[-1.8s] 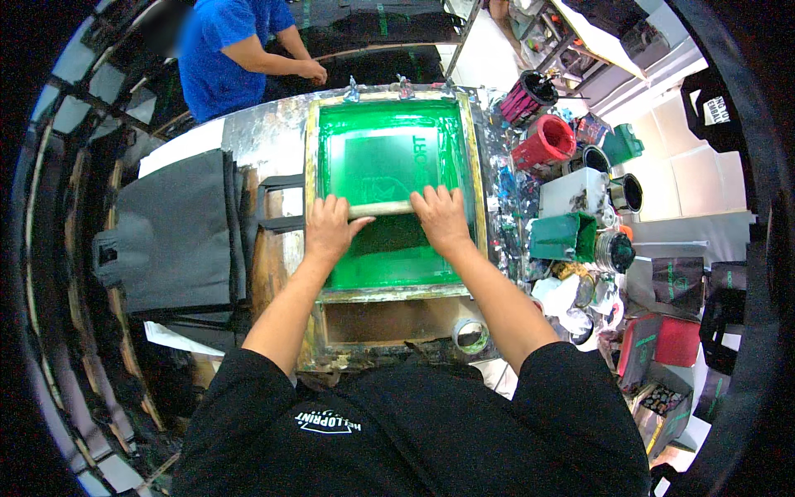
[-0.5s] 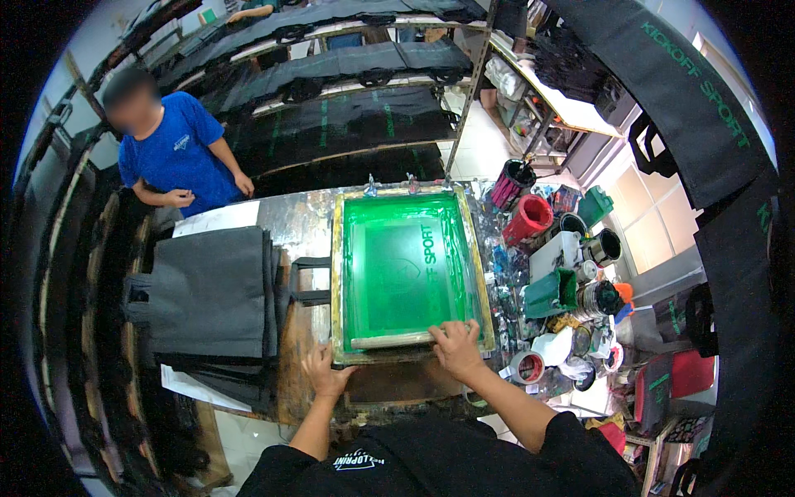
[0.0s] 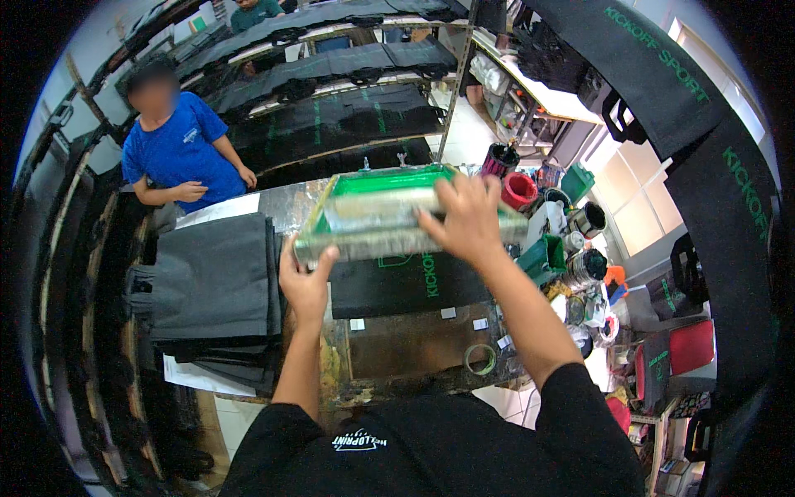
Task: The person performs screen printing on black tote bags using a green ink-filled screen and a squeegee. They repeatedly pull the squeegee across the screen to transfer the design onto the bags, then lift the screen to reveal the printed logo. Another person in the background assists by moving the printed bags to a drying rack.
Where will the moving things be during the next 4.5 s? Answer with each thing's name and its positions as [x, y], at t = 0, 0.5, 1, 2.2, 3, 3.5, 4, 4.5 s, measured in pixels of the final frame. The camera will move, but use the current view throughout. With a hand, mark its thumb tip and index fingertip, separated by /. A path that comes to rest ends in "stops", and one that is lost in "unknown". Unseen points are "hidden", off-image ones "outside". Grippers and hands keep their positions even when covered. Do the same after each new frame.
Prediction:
wooden squeegee: [391, 206] [381, 148] [380, 141] [378, 162] [383, 155] [377, 153] [375, 143] [376, 157]
green-inked printing screen frame: [404, 214] [401, 181] [398, 176] [408, 186] [401, 186] [402, 187] [400, 177] [384, 191]
black tote bag: [404, 283] [403, 258] [377, 247] [235, 153] [235, 153] hidden hidden hidden
black tote bag: [211, 278] [211, 278] [211, 278] [211, 278] [240, 277] [368, 272] [402, 261] [307, 259]
left hand: [330, 250]/[296, 233] [355, 312]/[328, 305] [297, 252]/[288, 250] [244, 326]/[232, 318] [285, 286]/[283, 297] [422, 342]/[407, 304] [446, 344]/[434, 303] [415, 307]/[396, 269]
right hand: [418, 214]/[439, 192] [403, 146]/[436, 136] [403, 137]/[435, 128] [406, 157]/[433, 144] [406, 153]/[433, 143] [407, 146]/[437, 137] [402, 139]/[433, 127] [410, 157]/[438, 142]

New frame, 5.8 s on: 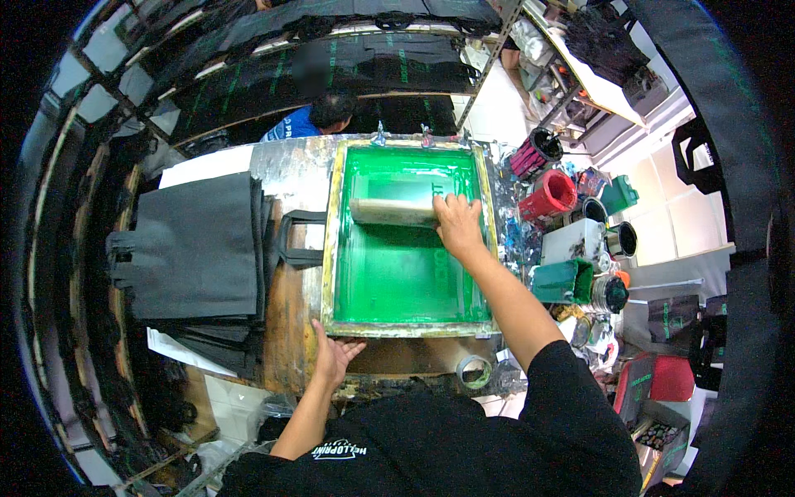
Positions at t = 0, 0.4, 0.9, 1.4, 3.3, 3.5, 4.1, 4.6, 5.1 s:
wooden squeegee: [400, 212] [397, 163] [397, 163] [398, 174] [408, 213] [404, 171] [397, 102] [408, 116] [410, 140]
green-inked printing screen frame: [410, 239] [409, 244] [414, 235] [414, 235] [420, 229] [422, 218] [420, 152] [415, 161] [406, 180]
black tote bag: [302, 239] [302, 239] [302, 239] [302, 239] [302, 239] [302, 239] [385, 236] [231, 219] [212, 210]
left hand: [312, 319]/[340, 320] [311, 319]/[338, 329] [371, 224]/[351, 209] [389, 180]/[366, 174] [336, 271]/[274, 235] [349, 258]/[293, 233] [288, 229]/[287, 229] [149, 258]/[149, 259] [238, 302]/[213, 294]
right hand: [441, 226]/[438, 202] [432, 172]/[427, 152] [433, 163]/[426, 151] [432, 176]/[427, 168] [451, 228]/[484, 197] [446, 179]/[487, 155] [443, 100]/[487, 87] [459, 117]/[498, 107] [465, 145]/[499, 129]

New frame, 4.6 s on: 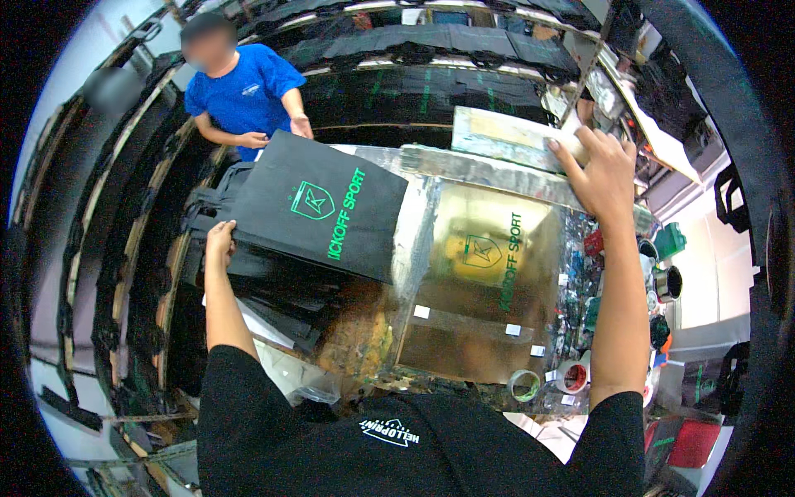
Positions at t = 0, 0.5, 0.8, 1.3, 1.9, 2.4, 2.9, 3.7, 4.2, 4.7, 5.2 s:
wooden squeegee: [515, 139] [514, 158] [516, 158] [513, 150] [508, 151] [511, 146] [491, 259] [471, 291] [480, 197] [482, 181] [484, 190]
green-inked printing screen frame: [515, 175] [510, 188] [510, 185] [513, 184] [510, 193] [507, 185] [500, 236] [487, 254] stops
black tote bag: [323, 206] [313, 191] [313, 191] [313, 191] hidden hidden hidden hidden hidden hidden hidden
black tote bag: [236, 205] [236, 205] [236, 205] [339, 226] [482, 263] [485, 260] [391, 234] stops
left hand: [234, 220]/[233, 222] [317, 279]/[293, 266] [313, 272]/[303, 259] [402, 269]/[396, 265] [508, 351]/[517, 306] [511, 345]/[509, 295] [371, 274]/[413, 271] [394, 304]/[409, 316] [388, 309]/[411, 321] [427, 270]/[413, 286] [475, 192]/[454, 183]
right hand: [553, 145]/[579, 143] [555, 167]/[579, 160] [557, 165]/[581, 161] [552, 156]/[580, 158] [541, 154]/[571, 149] [543, 153]/[573, 150] [524, 281]/[544, 253] [507, 308]/[508, 286] [508, 214]/[508, 188] [508, 192]/[510, 173] [509, 194]/[505, 185]

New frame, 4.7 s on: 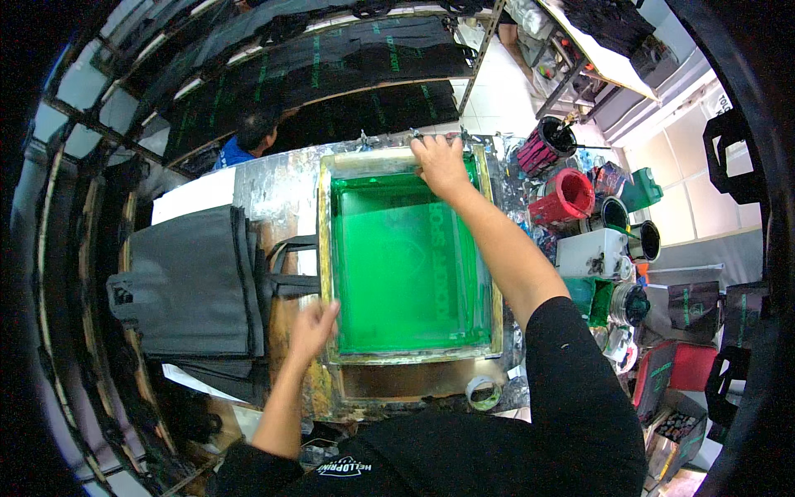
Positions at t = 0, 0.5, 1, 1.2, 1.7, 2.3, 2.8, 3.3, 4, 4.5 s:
wooden squeegee: [383, 164] [387, 177] [394, 261] [402, 301] [402, 324] [401, 331] [380, 229] [359, 170] [365, 189] [375, 198]
green-inked printing screen frame: [410, 255] [410, 255] [410, 255] [410, 255] [410, 255] [407, 252] [417, 219] [404, 195] [405, 198] [396, 204]
black tote bag: [293, 266] [293, 266] [293, 266] [293, 266] [293, 266] [293, 266] [293, 266] [413, 257] [229, 272] [209, 275]
left hand: [338, 304]/[332, 318] [375, 183]/[348, 179] [386, 270]/[358, 263] [393, 310]/[366, 305] [394, 346]/[369, 312] [359, 354]/[329, 326] [322, 290]/[255, 256] [349, 307]/[328, 301] [149, 287]/[155, 290] [177, 321]/[165, 326]
right hand: [420, 168]/[416, 145] [420, 172]/[412, 162] [435, 256]/[429, 250] [442, 298]/[437, 292] [448, 324]/[438, 310] [445, 342]/[437, 324] [424, 244]/[472, 199] [406, 172]/[469, 144] [415, 199]/[471, 159] [427, 213]/[474, 166]

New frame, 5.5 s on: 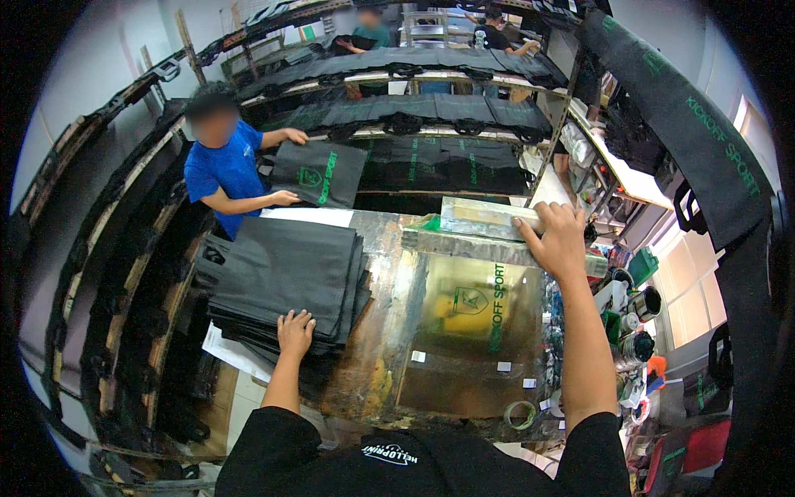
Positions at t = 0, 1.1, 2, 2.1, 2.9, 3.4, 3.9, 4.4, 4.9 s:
wooden squeegee: [492, 219] [489, 208] [491, 250] [474, 311] [464, 323] [468, 257] [467, 239] [469, 239] [470, 264]
green-inked printing screen frame: [492, 241] [490, 245] [492, 266] [481, 287] [478, 299] stops
black tote bag: [286, 273] [468, 310] [390, 284] stops
left hand: [314, 320]/[309, 315] [487, 389]/[488, 349] [416, 307]/[435, 285] [387, 322]/[416, 324] [395, 352]/[405, 363] [390, 360]/[397, 374] [395, 355]/[407, 395] [466, 243]/[452, 227] [463, 266]/[446, 259]
right hand: [519, 223]/[539, 216] [512, 211]/[536, 206] [513, 263]/[533, 247] [508, 328]/[513, 300] [499, 336]/[495, 318] [494, 270]/[495, 251] [492, 249]/[493, 227] [493, 246]/[489, 238] [495, 267]/[491, 259]

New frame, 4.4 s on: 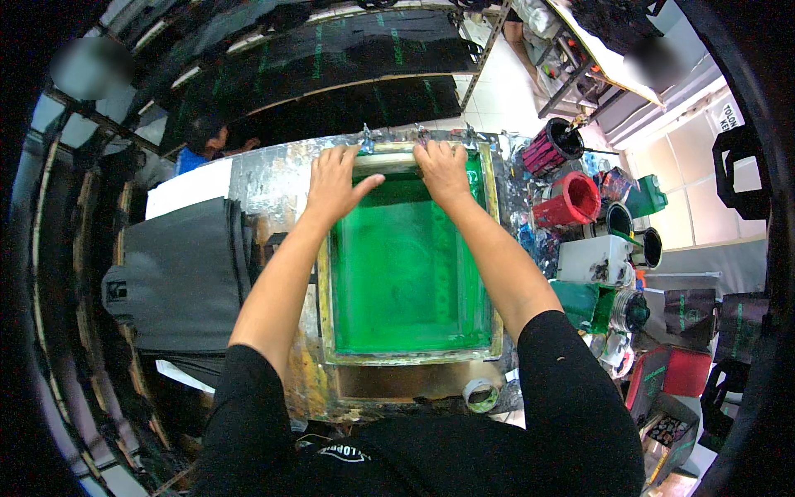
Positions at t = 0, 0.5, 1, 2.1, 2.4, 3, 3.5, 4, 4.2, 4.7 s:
wooden squeegee: [386, 163] [392, 199] [402, 296] [392, 343] [389, 331] [366, 194] [371, 170] [373, 194] [383, 190] [382, 198]
green-inked printing screen frame: [407, 251] [407, 251] [407, 251] [412, 259] [412, 270] [413, 225] [405, 210] [401, 217] stops
black tote bag: [273, 246] [273, 246] [273, 246] [273, 246] [273, 246] [414, 260] [401, 257] [221, 240] [212, 235] [223, 240]
left hand: [379, 176]/[355, 154] [382, 205]/[356, 198] [391, 303]/[365, 297] [344, 351]/[315, 326] [327, 344]/[285, 312] [350, 310]/[314, 296] [310, 264]/[299, 245] [136, 295]/[133, 282] [159, 306]/[155, 299] [180, 317]/[174, 316]
right hand: [426, 163]/[419, 152] [431, 198]/[423, 188] [441, 295]/[435, 286] [437, 352]/[427, 336] [439, 339]/[448, 310] [420, 198]/[487, 160] [428, 180]/[499, 150] [442, 203]/[496, 166] [449, 208]/[501, 167] [451, 214]/[501, 183]

